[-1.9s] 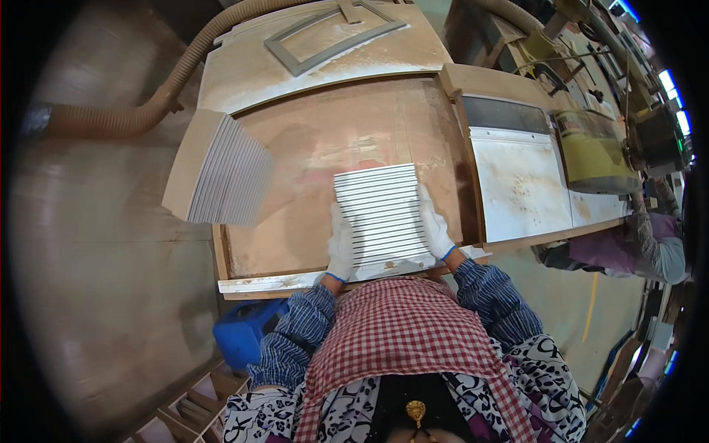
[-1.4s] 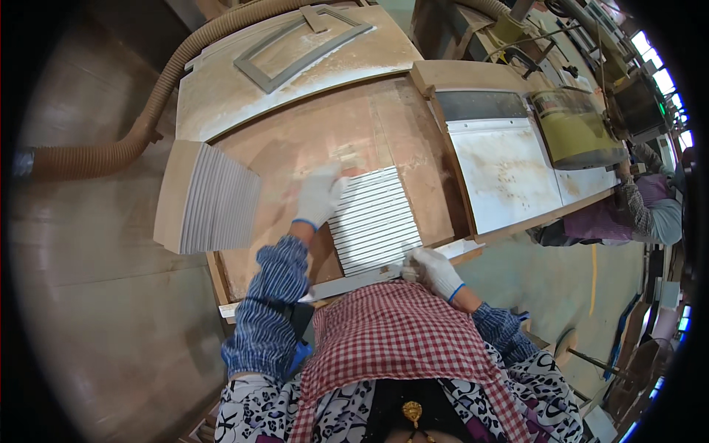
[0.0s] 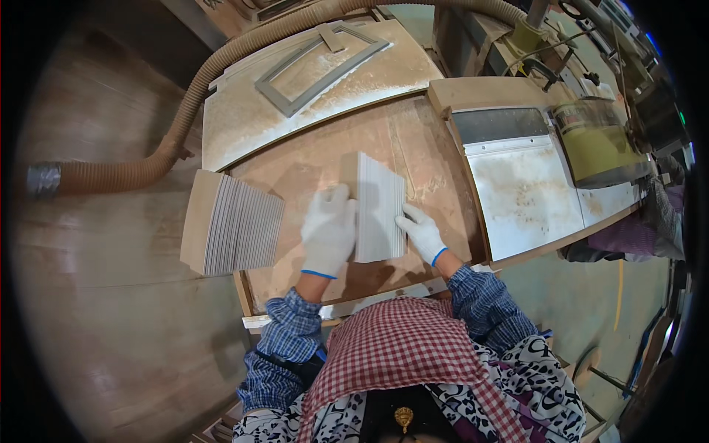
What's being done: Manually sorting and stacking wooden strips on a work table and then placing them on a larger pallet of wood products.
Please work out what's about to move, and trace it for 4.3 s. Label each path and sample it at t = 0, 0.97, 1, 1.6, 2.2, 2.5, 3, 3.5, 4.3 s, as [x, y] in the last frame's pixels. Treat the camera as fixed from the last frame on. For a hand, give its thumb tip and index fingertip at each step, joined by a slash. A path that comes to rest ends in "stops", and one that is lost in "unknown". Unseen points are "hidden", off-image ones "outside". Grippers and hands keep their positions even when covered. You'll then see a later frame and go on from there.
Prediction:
tall stack of white-edged wooden strips: [374, 207] [291, 225] [287, 224] [267, 209] [258, 230] stops
left hand: [356, 204]/[347, 193] [285, 231]/[279, 214] [278, 233]/[273, 216] [260, 238]/[249, 215] [337, 296]/[333, 286] [317, 288]/[317, 297] [310, 283]/[310, 294] [309, 289]/[305, 279] [310, 283]/[305, 284]
right hand: [400, 217]/[402, 206] [323, 239]/[321, 228] [318, 241]/[317, 230] [294, 241]/[297, 234] [374, 245]/[369, 243] [429, 278]/[425, 270] [434, 268]/[433, 262] [430, 271]/[430, 267] [429, 271]/[430, 264]

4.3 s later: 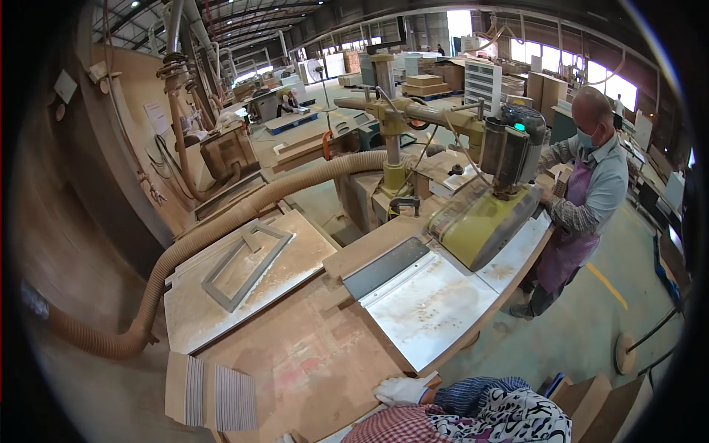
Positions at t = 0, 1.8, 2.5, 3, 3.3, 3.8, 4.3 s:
medium bundle of white-edged wooden strips: hidden hidden [324, 325] [324, 325] [335, 319] [341, 353] [339, 385]
left hand: [289, 437]/[286, 441] [338, 424]/[337, 424] outside [328, 343]/[307, 317] [340, 325]/[323, 300] [352, 375]/[336, 349] [330, 408]/[312, 389]
right hand: [382, 399]/[382, 394] [367, 403]/[371, 398] [383, 400]/[381, 395] [385, 400]/[386, 396] [384, 403]/[387, 398] [386, 402]/[386, 396] [368, 382]/[367, 353]

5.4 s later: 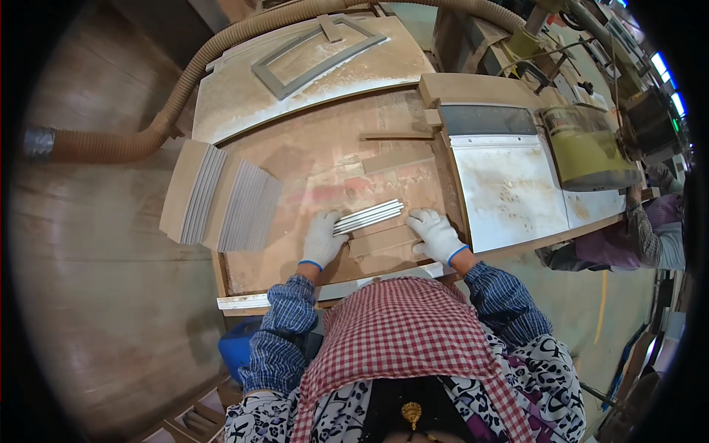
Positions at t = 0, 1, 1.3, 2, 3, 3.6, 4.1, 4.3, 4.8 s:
medium bundle of white-edged wooden strips: [368, 216] [371, 220] [370, 223] [372, 221] [362, 219] [311, 208] [216, 196] [213, 190] [220, 182]
left hand: [346, 238]/[342, 217] [350, 245]/[342, 219] [348, 240]/[329, 207] [352, 245]/[336, 210] [352, 246]/[329, 209] [256, 251]/[217, 221] [177, 187]/[170, 175] [181, 181]/[182, 173] [223, 209]/[190, 175]
right hand: [416, 243]/[410, 219] [403, 173]/[400, 163] [366, 211]/[365, 208] [381, 180]/[381, 168] [385, 226]/[387, 186] [325, 246]/[327, 213] [210, 204]/[224, 205] [197, 201]/[213, 196] [227, 179]/[241, 191]

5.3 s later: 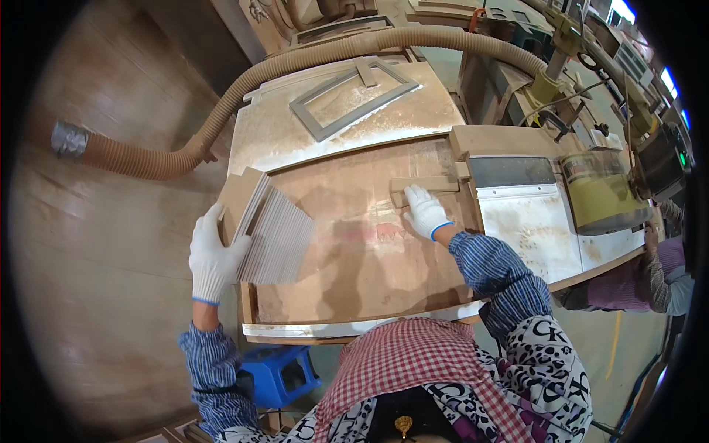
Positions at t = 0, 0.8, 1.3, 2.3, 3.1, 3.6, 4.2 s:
small bundle of white-edged wooden strips: [238, 205] [362, 287] [418, 284] [397, 298] [381, 293] [325, 253] [310, 254]
few thin wooden strips: [419, 190] [410, 198] [403, 239] hidden hidden hidden hidden
left hand: [243, 241]/[219, 208] [354, 312]/[339, 286] [405, 294]/[409, 274] [389, 311]/[381, 276] [382, 309]/[378, 279] [293, 307]/[282, 296] [296, 287]/[304, 291]
right hand: [406, 209]/[408, 191] [415, 215]/[419, 194] [414, 249]/[417, 232] [409, 303]/[407, 281] [402, 300]/[399, 283] [318, 255]/[328, 255] [309, 258]/[320, 264]

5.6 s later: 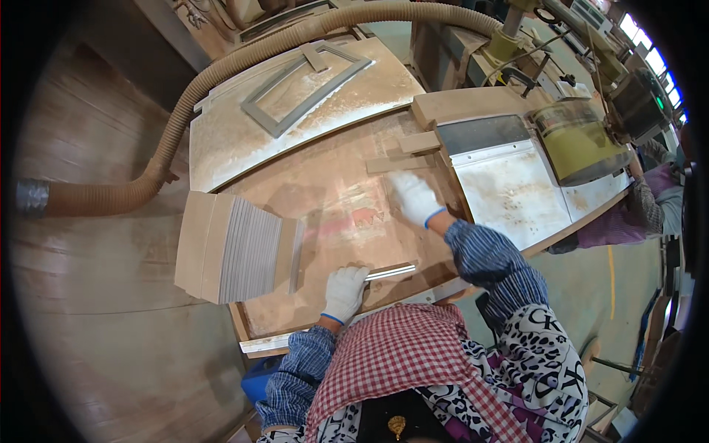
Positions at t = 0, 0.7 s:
left hand: [367, 284]/[368, 272] [366, 278]/[360, 254]
right hand: [399, 195]/[392, 180] [395, 261]/[385, 252]

